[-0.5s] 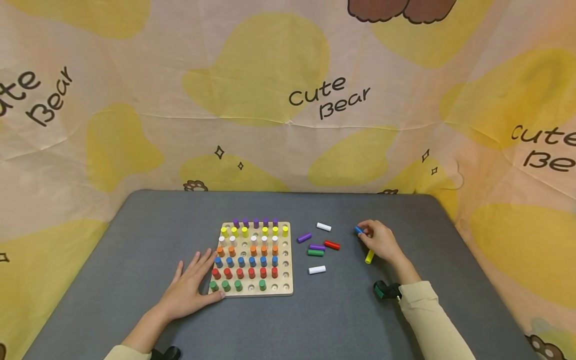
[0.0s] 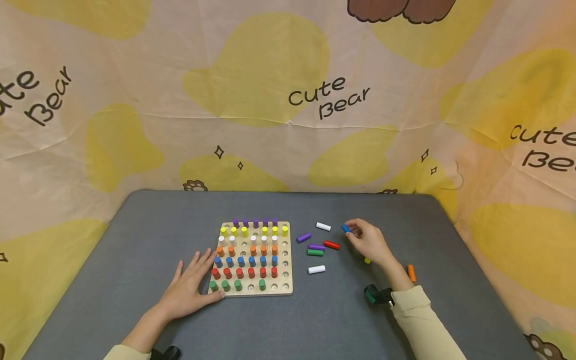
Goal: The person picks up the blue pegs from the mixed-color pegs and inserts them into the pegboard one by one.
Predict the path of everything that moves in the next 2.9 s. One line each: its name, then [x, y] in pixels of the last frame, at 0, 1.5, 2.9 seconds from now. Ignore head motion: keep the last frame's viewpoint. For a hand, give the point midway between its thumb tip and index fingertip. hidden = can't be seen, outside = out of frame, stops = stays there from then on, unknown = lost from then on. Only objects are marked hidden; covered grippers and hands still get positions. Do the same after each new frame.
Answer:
blue peg: [347, 230] [300, 248] [286, 260]
right hand: [343, 231] [294, 250] [280, 262]

